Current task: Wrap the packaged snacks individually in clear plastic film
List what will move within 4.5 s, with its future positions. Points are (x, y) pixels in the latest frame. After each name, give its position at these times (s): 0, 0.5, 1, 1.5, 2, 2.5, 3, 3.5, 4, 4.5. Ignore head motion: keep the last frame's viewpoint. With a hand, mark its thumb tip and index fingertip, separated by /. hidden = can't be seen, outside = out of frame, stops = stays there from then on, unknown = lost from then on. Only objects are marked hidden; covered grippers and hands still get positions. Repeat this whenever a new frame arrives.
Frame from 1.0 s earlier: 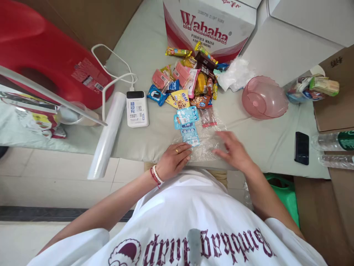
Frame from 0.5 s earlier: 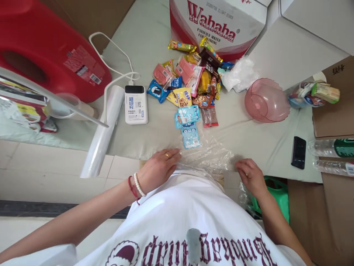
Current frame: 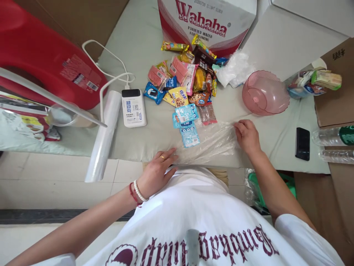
clear plastic film sheet: (208, 143) (216, 149) (226, 146) (221, 148) (218, 150) (218, 148) (217, 150) (217, 150) (213, 145) (202, 147)
light blue snack packet: (187, 124) (187, 124) (187, 124) (185, 125) (181, 129) (186, 134) (190, 136) (193, 135) (220, 111) (201, 141)
left hand: (175, 165)/(178, 158) (205, 151)/(206, 151) (201, 148)/(205, 144) (203, 156)/(208, 149) (202, 156)/(208, 150) (199, 155)/(205, 149) (198, 157)/(205, 150) (198, 156)/(205, 149) (187, 148)/(196, 139) (175, 151)/(190, 147)
right hand: (237, 128)/(232, 126) (225, 148)/(221, 142) (266, 155)/(259, 152) (192, 121)/(191, 111) (180, 125)/(180, 116) (191, 132)/(187, 132) (192, 131)/(187, 133) (194, 135)/(186, 128) (220, 108)/(218, 100) (203, 141)/(198, 130)

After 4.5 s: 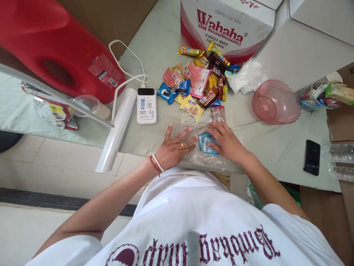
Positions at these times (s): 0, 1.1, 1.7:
clear plastic film sheet: (208, 150) (212, 136) (212, 138)
light blue snack packet: (208, 143) (210, 132) (207, 139)
left hand: (182, 151)/(197, 148) (191, 131)/(191, 123) (184, 132)/(185, 132)
right hand: (210, 144)/(206, 132) (211, 113)/(210, 115) (214, 146)/(208, 146)

